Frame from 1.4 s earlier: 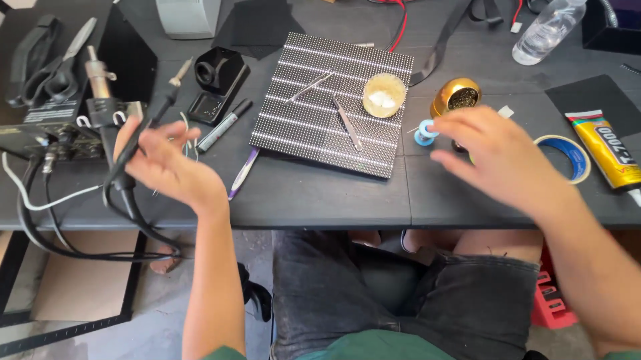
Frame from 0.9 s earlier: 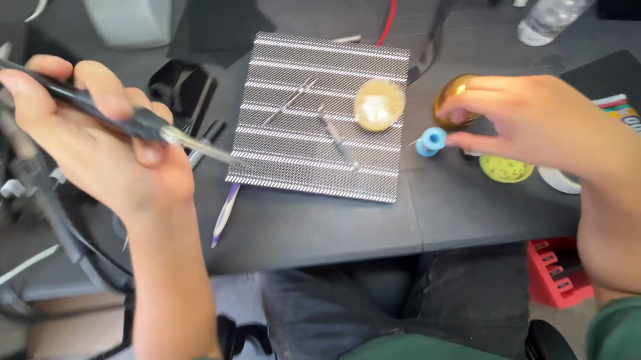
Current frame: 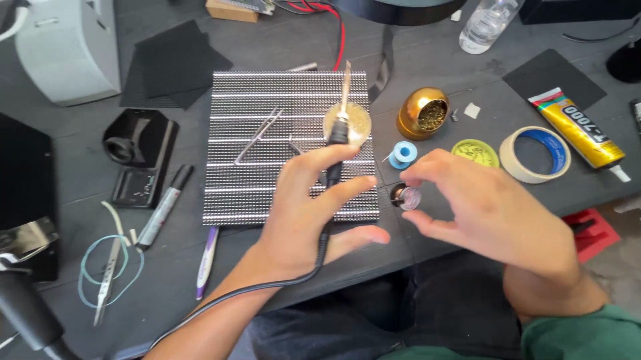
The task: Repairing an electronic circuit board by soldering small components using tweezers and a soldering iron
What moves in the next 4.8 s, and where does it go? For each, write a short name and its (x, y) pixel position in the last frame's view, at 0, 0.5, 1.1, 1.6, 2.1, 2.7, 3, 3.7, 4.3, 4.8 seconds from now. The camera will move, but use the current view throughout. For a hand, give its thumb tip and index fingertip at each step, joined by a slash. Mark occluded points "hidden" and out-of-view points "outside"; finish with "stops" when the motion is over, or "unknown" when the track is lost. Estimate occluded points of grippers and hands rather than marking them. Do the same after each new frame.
black soldering iron: (337, 150) (346, 159) (347, 159) (342, 160) (345, 160) (348, 166) (347, 168) (341, 164) (343, 166) (346, 169)
small spool of copper wire: (405, 197) (383, 200) (384, 198) (389, 181) (375, 188) (375, 202) (372, 205) (383, 188) stops
left hand: (386, 238)/(373, 182) (369, 199)/(368, 194) (371, 199)/(377, 193) (366, 199)/(370, 193) (367, 201)/(374, 193) (372, 204)/(376, 194) (373, 201)/(376, 192) (367, 190)/(365, 185) stops
right hand: (410, 211)/(408, 178) (380, 208)/(376, 183) (376, 218)/(383, 181) (380, 206)/(388, 173) (370, 208)/(372, 177) (365, 219)/(366, 191) (367, 222)/(373, 165) (382, 196)/(372, 167) (385, 195)/(380, 161) (387, 195)/(388, 175)

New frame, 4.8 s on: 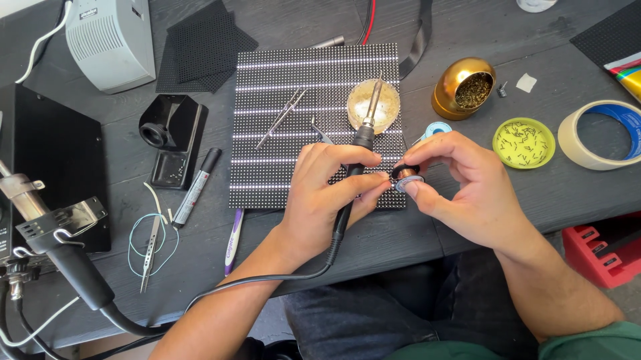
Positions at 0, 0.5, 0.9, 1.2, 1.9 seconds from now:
black soldering iron: (360, 155) (362, 159) (360, 158) (263, 165) outside
small spool of copper wire: (406, 178) (405, 177) (407, 175) (418, 201) (445, 242)
left hand: (385, 182)/(381, 182) (387, 185)/(382, 186) (383, 184)/(377, 189) (291, 189)/(290, 192) outside
right hand: (407, 183)/(409, 161) (403, 185)/(395, 174) (413, 181)/(406, 172) (420, 198)/(413, 198) (448, 244)/(437, 226)

